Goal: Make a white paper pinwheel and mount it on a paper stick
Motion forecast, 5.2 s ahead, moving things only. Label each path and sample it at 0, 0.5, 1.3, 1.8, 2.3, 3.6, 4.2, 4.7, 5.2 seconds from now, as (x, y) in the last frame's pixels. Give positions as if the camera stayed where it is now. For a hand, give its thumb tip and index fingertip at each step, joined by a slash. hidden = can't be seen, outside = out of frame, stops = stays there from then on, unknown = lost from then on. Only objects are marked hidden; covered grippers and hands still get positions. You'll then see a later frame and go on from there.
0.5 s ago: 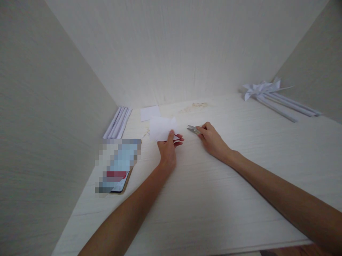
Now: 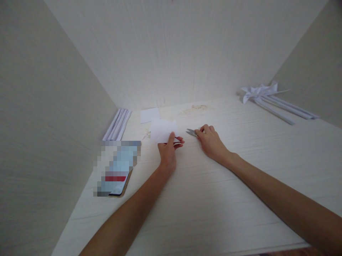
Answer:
white paper square with diagonal slits: (164, 131) (164, 131) (173, 131) (179, 131) (173, 132) (183, 130) (181, 132) (181, 131) (177, 131)
left hand: (175, 132)/(175, 134) (175, 132)/(176, 136) (183, 135)/(181, 136) (187, 137)/(185, 140) (180, 134)/(177, 133) (183, 133)/(180, 136) (186, 135)/(182, 135) (185, 135)/(182, 135) (181, 133)/(177, 135)
right hand: (199, 136)/(195, 134) (200, 136)/(193, 133) (189, 139)/(188, 148) (187, 143)/(190, 148) (187, 148)/(188, 147) (194, 133)/(197, 137) (188, 139)/(190, 146) (186, 145)/(189, 150) (185, 146)/(192, 148)

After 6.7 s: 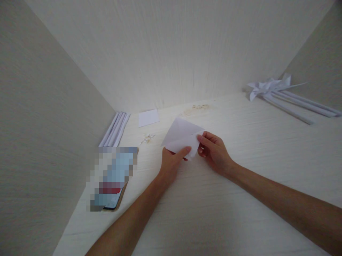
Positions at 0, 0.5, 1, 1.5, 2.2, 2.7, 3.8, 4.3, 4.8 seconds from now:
white paper square with diagonal slits: (183, 137) (178, 134) (177, 135) (174, 135) (183, 135) (186, 139) (179, 135) stops
left hand: (191, 146)/(188, 146) (186, 143)/(183, 143) (186, 143)/(185, 145) (184, 141)/(180, 142) (180, 139)/(178, 141) (189, 144)/(187, 143) (186, 143)/(184, 144) (189, 144)/(184, 147) (187, 143)/(183, 145)
right hand: (196, 136)/(200, 142) (187, 149)/(190, 155) (187, 148)/(190, 156) (183, 153)/(190, 153) (186, 154)/(191, 161) (196, 137)/(198, 141) (185, 150)/(189, 155) (190, 152)/(190, 154) (190, 151)/(190, 155)

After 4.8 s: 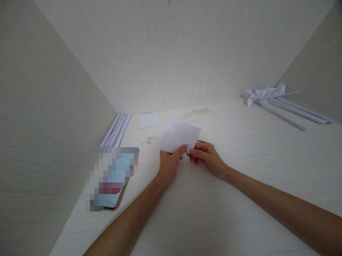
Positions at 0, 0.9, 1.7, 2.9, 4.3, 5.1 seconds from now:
white paper square with diagonal slits: (180, 137) (177, 140) (174, 138) (176, 137) (176, 140) (186, 142)
left hand: (186, 145)/(182, 147) (183, 143)/(180, 145) (181, 141)/(176, 141) (184, 143)/(179, 142) (175, 139)/(175, 139) (186, 146)/(184, 147)
right hand: (189, 152)/(189, 157) (184, 155)/(189, 159) (186, 153)/(186, 155) (183, 157)/(184, 161) (185, 153)/(185, 151) (191, 146)/(194, 149)

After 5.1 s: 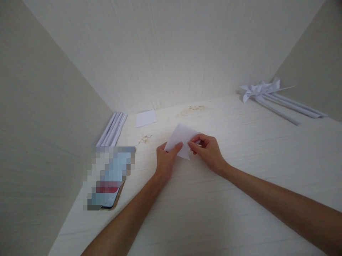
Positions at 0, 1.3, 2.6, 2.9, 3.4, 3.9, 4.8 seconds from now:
left hand: (182, 143)/(181, 144) (181, 144)/(180, 145) (178, 141)/(176, 140) (177, 140)/(176, 138) (181, 143)/(179, 143) (183, 144)/(182, 143) (180, 147)/(182, 150)
right hand: (188, 143)/(191, 146) (186, 146)/(190, 144) (191, 144)/(194, 135) (183, 154)/(183, 152) (184, 144)/(186, 146) (185, 143)/(189, 146) (186, 142)/(191, 143)

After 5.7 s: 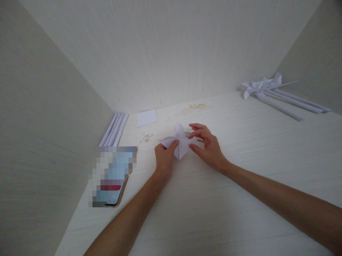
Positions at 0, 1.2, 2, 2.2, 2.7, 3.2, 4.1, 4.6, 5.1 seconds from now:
left hand: (179, 140)/(178, 139) (182, 142)/(183, 144) (185, 144)/(185, 145) (185, 144)/(184, 145) (183, 142)/(183, 137) (180, 140)/(185, 143) (186, 149)/(185, 148) (175, 139)/(173, 137) (176, 140)/(174, 138)
right hand: (189, 144)/(189, 140) (186, 142)/(185, 146) (187, 143)/(187, 147) (187, 143)/(187, 148) (184, 143)/(191, 135) (189, 143)/(193, 126) (187, 148)/(188, 126) (183, 155)/(181, 148) (183, 153)/(182, 149)

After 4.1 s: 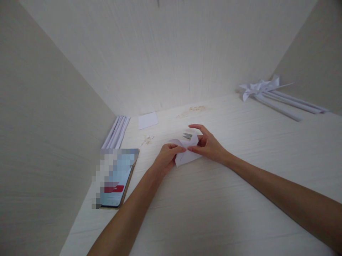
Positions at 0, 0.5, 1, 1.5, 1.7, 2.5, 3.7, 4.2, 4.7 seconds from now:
white paper square with diagonal slits: (185, 148) (176, 142) (178, 142) (180, 141) (182, 141) stops
left hand: (187, 151)/(186, 150) (176, 141)/(174, 139) (177, 141)/(175, 140) (180, 143)/(180, 143) (183, 143)/(182, 142) (185, 144)/(184, 141) (184, 143)/(185, 143) stops
right hand: (188, 150)/(188, 128) (184, 156)/(182, 150) (184, 154)/(183, 150) (184, 147)/(184, 149) (185, 144)/(184, 147) (186, 142)/(184, 147) (187, 143)/(188, 142) (188, 143)/(186, 143) (187, 144)/(185, 144)

